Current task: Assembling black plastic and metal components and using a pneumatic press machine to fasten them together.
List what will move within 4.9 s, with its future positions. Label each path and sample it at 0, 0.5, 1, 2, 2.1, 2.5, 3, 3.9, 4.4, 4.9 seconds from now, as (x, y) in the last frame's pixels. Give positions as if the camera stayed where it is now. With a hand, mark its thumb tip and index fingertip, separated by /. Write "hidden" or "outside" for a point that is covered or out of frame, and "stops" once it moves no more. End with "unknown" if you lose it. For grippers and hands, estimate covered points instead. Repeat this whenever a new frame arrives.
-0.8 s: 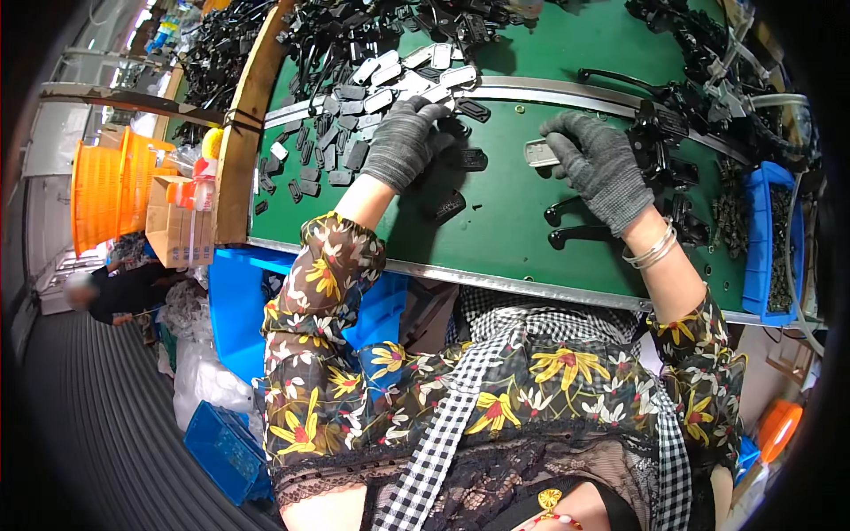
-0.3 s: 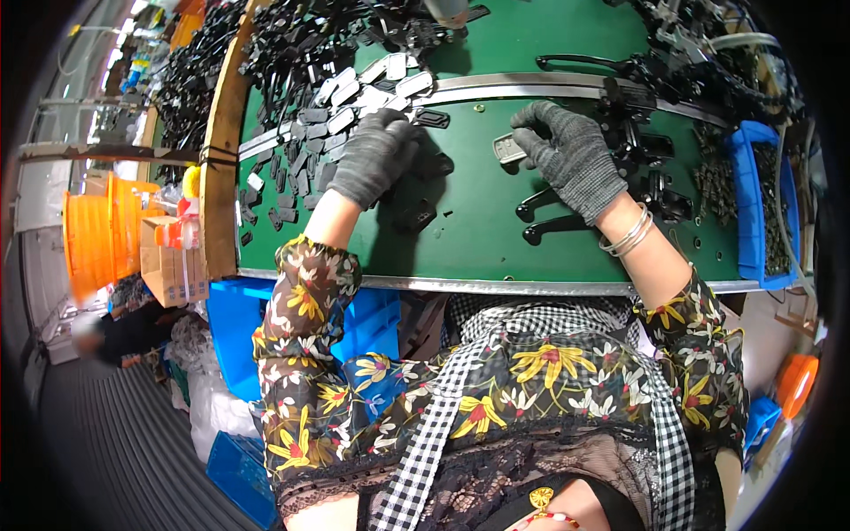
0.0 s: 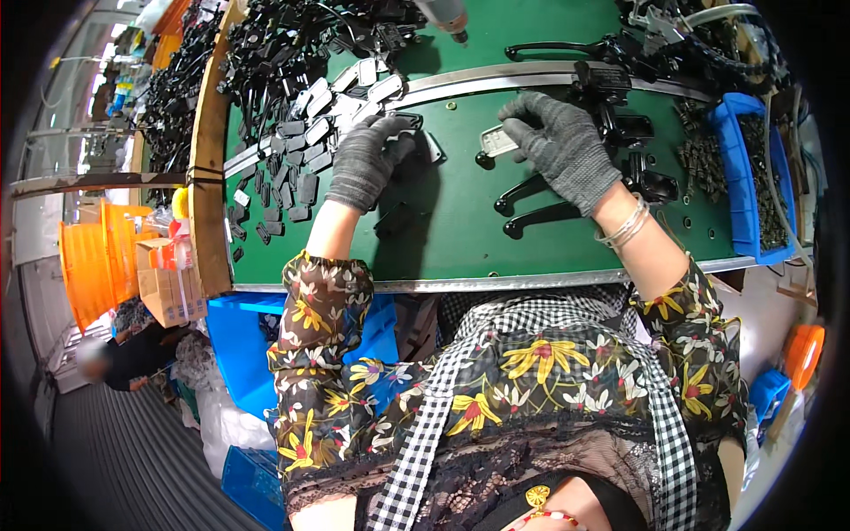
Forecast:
black reservoir cover with white insert: (499, 139) (512, 149) (568, 145) (627, 184) (628, 182) (635, 184) (641, 130) stops
black rubber gasket: (404, 138) (409, 133) (563, 150) hidden hidden hidden hidden hidden hidden hidden
black reservoir cover with white insert: (410, 169) (410, 169) (410, 169) (410, 169) (410, 169) (410, 169) (410, 169) (408, 174) (438, 142) (494, 155)
black rubber gasket: hidden hidden hidden hidden hidden hidden hidden hidden (428, 141) (439, 125)
left hand: (409, 146)/(405, 127) (418, 157)/(413, 136) (538, 170)/(546, 166) (611, 195)/(603, 154) (619, 189)/(616, 153) (616, 174)/(614, 156) (582, 149)/(578, 129) (456, 219)/(451, 204) (410, 173)/(396, 152) (443, 143)/(440, 132)
right hand: (506, 127)/(503, 119) (526, 135)/(520, 126) (584, 124)/(560, 132) (639, 196)/(644, 173) (642, 206)/(649, 179) (674, 200)/(678, 170) (664, 109)/(662, 104) (427, 177)/(421, 150) (461, 148)/(466, 127) (510, 166)/(513, 143)

